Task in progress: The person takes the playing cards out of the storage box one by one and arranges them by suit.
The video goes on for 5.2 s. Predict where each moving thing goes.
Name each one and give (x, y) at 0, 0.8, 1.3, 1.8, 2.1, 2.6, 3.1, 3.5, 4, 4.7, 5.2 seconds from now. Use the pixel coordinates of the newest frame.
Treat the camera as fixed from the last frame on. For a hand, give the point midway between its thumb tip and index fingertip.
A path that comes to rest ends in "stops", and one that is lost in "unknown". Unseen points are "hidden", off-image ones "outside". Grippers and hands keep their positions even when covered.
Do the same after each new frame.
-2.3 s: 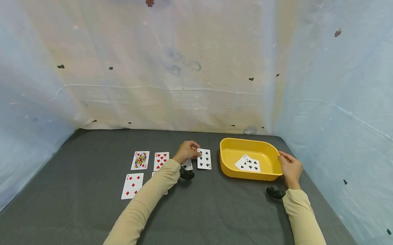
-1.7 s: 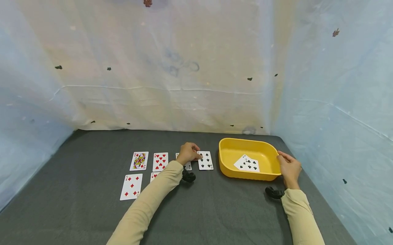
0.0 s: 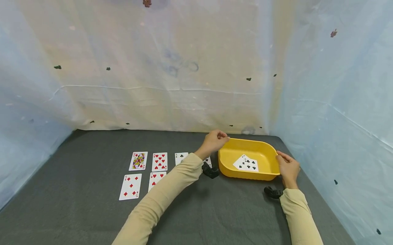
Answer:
three of spades playing card: (239, 161) (239, 161) (239, 161) (242, 161) (242, 161) (242, 161) (242, 160) (242, 156) (241, 148) (244, 145) (240, 141)
left hand: (226, 138) (238, 149) (239, 156) (240, 161) (240, 165) (238, 163) (238, 166) (235, 158) (237, 149) (239, 145) (234, 144)

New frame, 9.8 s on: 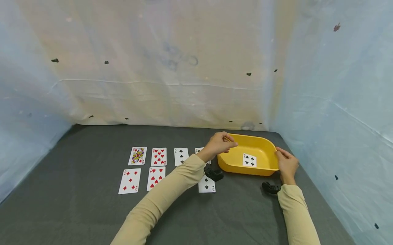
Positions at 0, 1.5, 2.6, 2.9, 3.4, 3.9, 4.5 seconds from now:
six of clubs playing card: (249, 161) (249, 161) (249, 161) (249, 158) (248, 156) (249, 151) (237, 148)
left hand: (234, 144) (251, 155) (244, 158) (244, 155) (244, 150) (243, 143) (231, 138)

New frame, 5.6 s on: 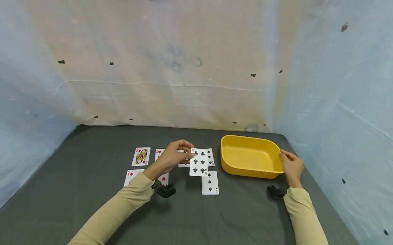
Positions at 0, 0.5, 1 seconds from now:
six of clubs playing card: (199, 162) (189, 173) (185, 179)
left hand: (192, 153) (181, 163) (178, 170)

